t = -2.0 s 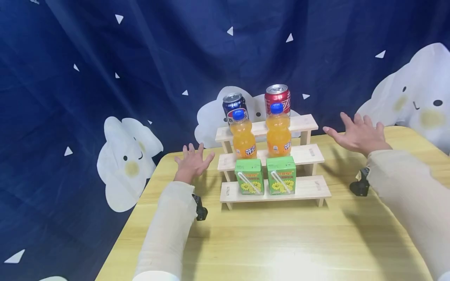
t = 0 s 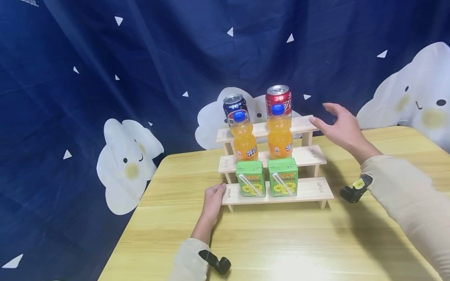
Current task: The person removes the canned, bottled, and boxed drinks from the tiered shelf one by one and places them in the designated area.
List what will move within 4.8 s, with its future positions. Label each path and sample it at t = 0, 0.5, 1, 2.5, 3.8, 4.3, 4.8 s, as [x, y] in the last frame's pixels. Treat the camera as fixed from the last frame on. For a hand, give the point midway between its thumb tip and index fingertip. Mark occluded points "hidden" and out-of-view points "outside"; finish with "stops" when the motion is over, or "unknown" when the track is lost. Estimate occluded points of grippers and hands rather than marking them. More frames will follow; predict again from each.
red Coca-Cola can: [278, 102] [278, 102] [278, 102] [279, 102] [291, 103] [298, 104] [298, 104]
right hand: [319, 109] [305, 102] [296, 96] [278, 91] [290, 90] [297, 88] [298, 88]

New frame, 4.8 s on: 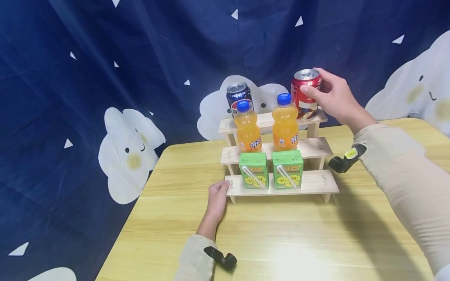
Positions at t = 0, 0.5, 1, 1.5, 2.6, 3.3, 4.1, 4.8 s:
red Coca-Cola can: [305, 94] [307, 94] [310, 94] [315, 93] [321, 93] [324, 93] [329, 92] [336, 92]
right hand: [306, 76] [308, 75] [313, 74] [319, 73] [325, 73] [328, 73] [332, 75] [339, 76]

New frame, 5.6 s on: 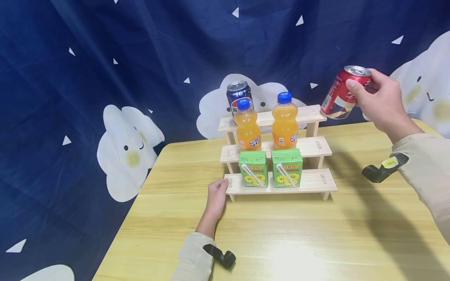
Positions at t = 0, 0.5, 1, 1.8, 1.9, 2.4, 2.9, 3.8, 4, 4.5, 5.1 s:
red Coca-Cola can: [345, 93] [346, 94] [348, 103] [357, 123] [357, 125] [357, 135] [355, 141] [354, 145] stops
right hand: [351, 77] [353, 79] [355, 89] [364, 110] [365, 112] [363, 123] [361, 129] [361, 135] [361, 136] [360, 136] [363, 132]

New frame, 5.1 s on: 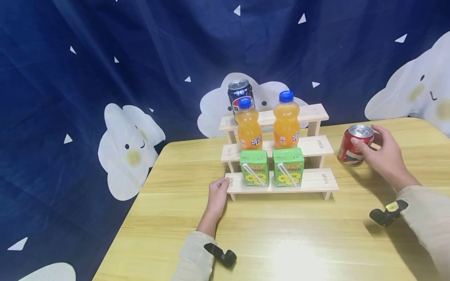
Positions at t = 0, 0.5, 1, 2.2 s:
red Coca-Cola can: [355, 144] [349, 151] stops
right hand: [365, 132] [369, 109] [352, 88] [267, 62]

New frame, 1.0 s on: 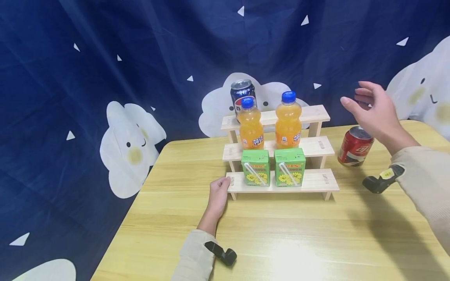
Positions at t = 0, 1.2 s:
right hand: [354, 89] [271, 62]

